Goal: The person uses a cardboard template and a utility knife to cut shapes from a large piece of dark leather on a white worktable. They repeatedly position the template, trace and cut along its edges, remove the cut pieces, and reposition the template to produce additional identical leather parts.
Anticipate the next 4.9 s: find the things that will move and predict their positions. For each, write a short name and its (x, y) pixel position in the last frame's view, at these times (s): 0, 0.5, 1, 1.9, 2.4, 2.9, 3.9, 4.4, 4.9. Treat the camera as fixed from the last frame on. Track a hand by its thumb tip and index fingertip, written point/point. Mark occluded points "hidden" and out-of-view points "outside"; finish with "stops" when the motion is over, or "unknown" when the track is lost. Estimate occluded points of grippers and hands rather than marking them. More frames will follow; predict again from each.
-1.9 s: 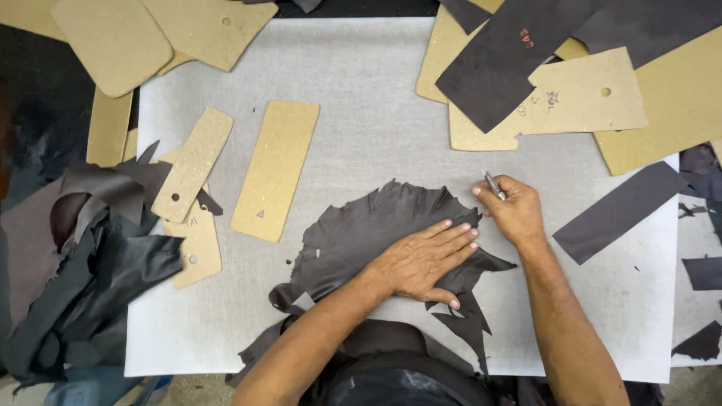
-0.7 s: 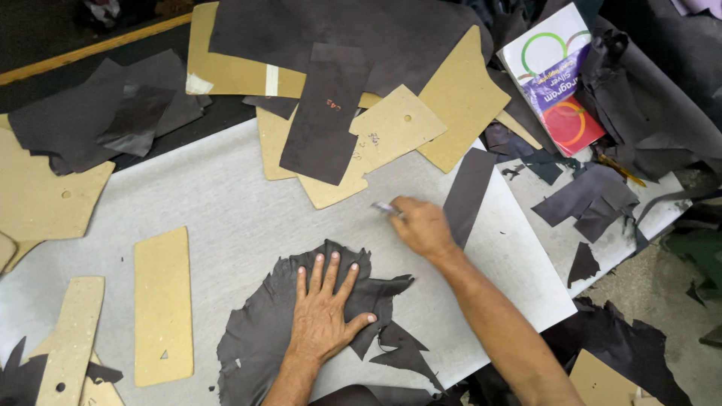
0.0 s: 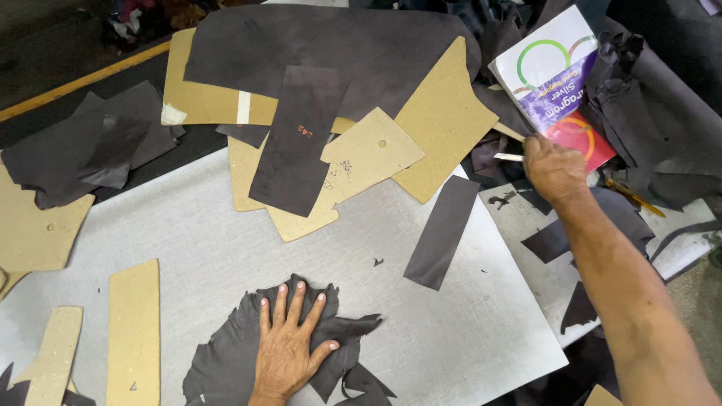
silver utility knife: (511, 157) (548, 231) (337, 266) (354, 260) (363, 257) (353, 253) (316, 264) (310, 269) (326, 272)
large dark leather hide: (254, 350) (254, 357) (264, 348) (306, 321) (308, 339) (289, 343) (286, 369) (281, 369) (288, 369)
cardboard template with round hole and handwriting: outside outside outside outside (80, 402) (42, 381) (256, 347) (259, 356) (259, 354)
narrow cardboard template with round hole: (55, 361) (55, 361) (55, 361) (55, 361) (55, 361) (27, 373) (28, 379) stops
curved cardboard template topped with dark leather: (510, 118) (552, 191) hidden hidden hidden hidden hidden hidden hidden
left hand: (341, 343)/(322, 297) (340, 345)/(322, 296) (345, 324)/(310, 272) outside outside outside (320, 364)/(288, 323) (325, 373)/(293, 329) (327, 371)/(295, 329)
right hand: (526, 145)/(534, 150) (561, 235)/(561, 220) (338, 268)/(339, 262) (347, 252)/(355, 253) (362, 253)/(367, 255) (341, 251)/(354, 251) (314, 278)/(331, 267) (306, 284)/(323, 267) (326, 267)/(335, 265)

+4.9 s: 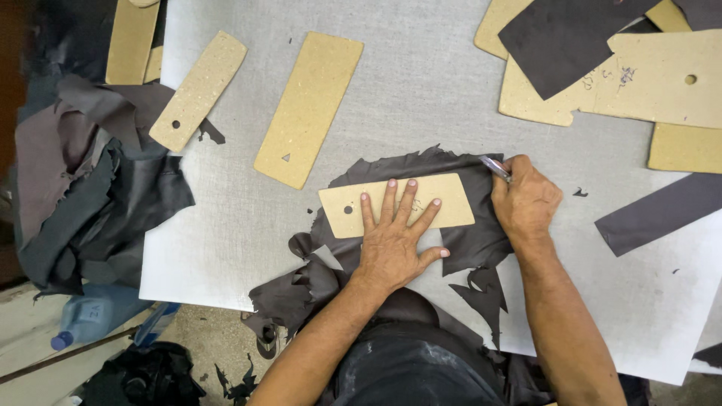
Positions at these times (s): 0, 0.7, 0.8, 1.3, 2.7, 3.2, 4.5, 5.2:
silver utility knife: (495, 169) (532, 258) (522, 253) (482, 228) (373, 175) (494, 166) (368, 211) (437, 224)
cardboard template with round hole and handwriting: (396, 204) (421, 187) (420, 187) (424, 185) (429, 193) (419, 192) (457, 190) (437, 185)
left hand: (450, 257)/(437, 203) (425, 215)/(417, 173) (391, 216)/(389, 183) (402, 255)/(380, 207) (438, 255)/(429, 214) (432, 214)/(457, 174) (445, 183)/(433, 177) (389, 199)/(441, 174)
right hand: (499, 165)/(510, 169) (515, 243)/(526, 237) (508, 236)/(519, 226) (484, 222)/(488, 199) (407, 190)/(385, 168) (515, 191)/(510, 171) (366, 224)/(367, 208) (404, 242)/(386, 224)

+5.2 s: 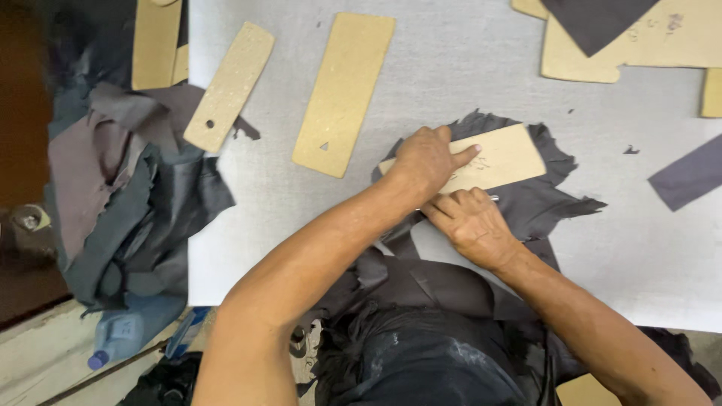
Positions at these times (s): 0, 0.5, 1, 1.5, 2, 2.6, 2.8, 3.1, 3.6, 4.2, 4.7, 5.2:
silver utility knife: (479, 198) (564, 178) (549, 215) (541, 216) (543, 219) (546, 216) (559, 183) (533, 160) (537, 242) (567, 168) (566, 249) (517, 300)
large dark leather hide: (451, 214) (465, 204) (537, 199) (535, 206) (437, 270) (394, 272) (393, 272) (409, 283) (401, 263) (407, 268) (416, 278) (405, 274)
cardboard template with round hole and handwriting: (468, 161) (444, 163) (416, 160) (396, 157) (601, 25) (628, 11) stops
long jagged dark leather scrap: hidden hidden hidden hidden (449, 126) (449, 126) (449, 126) (449, 126) (449, 126) (474, 128) (446, 248) (415, 196)
angular dark leather scrap: hidden hidden hidden hidden (513, 213) (509, 212) (521, 200) (508, 196) (504, 236) (533, 186) hidden hidden
left hand: (424, 179)/(476, 149) (446, 195)/(464, 144) (407, 177)/(403, 144) (391, 170)/(387, 143) (584, 31)/(605, 12) (517, 270)/(498, 260) (509, 233)/(496, 229) (417, 208)/(409, 189) (431, 213)/(427, 209) (447, 158)/(445, 150) (427, 259)/(433, 253) (392, 215)/(396, 211)
right hand: (446, 220)/(426, 204) (582, 200)/(578, 177) (556, 208)/(568, 207) (551, 211)/(559, 220) (550, 213)/(562, 215) (550, 206)/(560, 204) (562, 181)/(569, 175) (536, 168)/(539, 167) (532, 251)/(545, 238) (547, 177)/(559, 181) (538, 247)/(546, 230) (506, 296)/(517, 283)

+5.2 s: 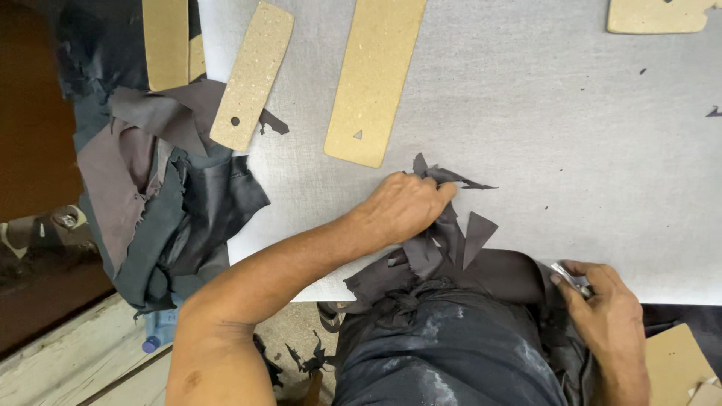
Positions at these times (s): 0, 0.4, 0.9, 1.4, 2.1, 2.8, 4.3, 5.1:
silver utility knife: (571, 281) (501, 244) (506, 222) (539, 226) (603, 306) (571, 267) outside outside
large dark leather hide: (446, 259) (431, 239) (428, 246) (407, 230) (417, 239) (400, 223) (475, 184) (445, 204)
long jagged dark leather scrap: (453, 178) (422, 98) outside (313, 29) (313, 29) (313, 29) hidden hidden
left hand: (429, 200)/(434, 195) (390, 83)/(402, 76) outside (389, 135)/(428, 83) outside (371, 198)/(369, 199) (303, 208)/(298, 222) (423, 234)/(409, 214)
right hand: (559, 278)/(570, 263) (497, 244)/(511, 212) (504, 223)/(511, 217) (519, 220)/(525, 214) (589, 296)/(617, 281) (583, 269)/(588, 255) outside (719, 198)/outside

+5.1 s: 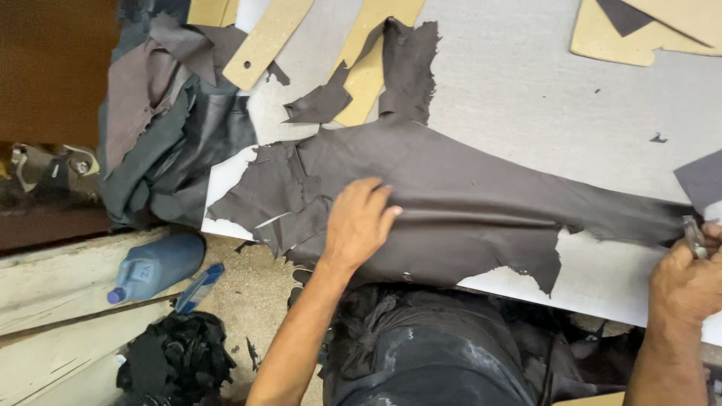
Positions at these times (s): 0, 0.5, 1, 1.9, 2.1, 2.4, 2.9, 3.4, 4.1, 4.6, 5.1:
silver utility knife: (694, 237) (686, 254) (699, 248) (549, 275) (566, 277) (556, 278) (676, 261) (677, 236) (715, 222) outside outside
large dark leather hide: (423, 203) (416, 204) (415, 204) (420, 199) (411, 197) (412, 203) (408, 201) (404, 201) (451, 180) (483, 209) (484, 209)
left hand: (391, 211)/(382, 190) (501, 242)/(512, 187) (646, 315)/(695, 250) (331, 180)/(319, 136) (335, 184)/(322, 138) (371, 189)/(352, 144) (478, 232)/(477, 177) (528, 274)/(538, 249) (610, 255)/(611, 238) (443, 123)/(420, 81) (449, 64)/(460, 54)
right hand: (678, 246)/(687, 245) (688, 241)/(697, 244) (714, 250)/(717, 253) (544, 273)/(561, 277) (551, 274)/(569, 281) (549, 278)/(561, 288) (652, 261)/(674, 264) (663, 237)/(675, 247) unknown

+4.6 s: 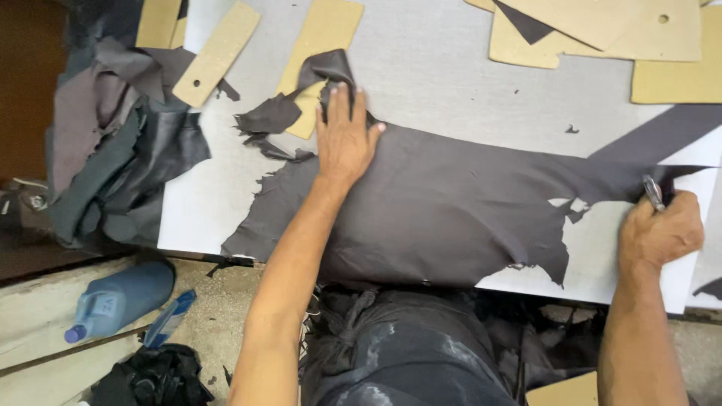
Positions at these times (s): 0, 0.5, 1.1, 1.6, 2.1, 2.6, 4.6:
silver utility knife: (653, 193) (669, 201) (698, 206) (626, 234) (565, 259) (562, 260) hidden
large dark leather hide: (434, 209) (433, 207) (443, 183) (441, 182) (427, 191) (450, 195) (447, 195)
left hand: (389, 131)/(364, 94) (387, 77)/(396, 67) (383, 177)/(378, 135) (287, 162)/(268, 167) (272, 173)/(254, 178) (366, 206)/(354, 171) (265, 194)/(263, 170)
right hand: (653, 198)/(662, 205) (676, 195)/(678, 206) (691, 202)/(699, 207) unknown

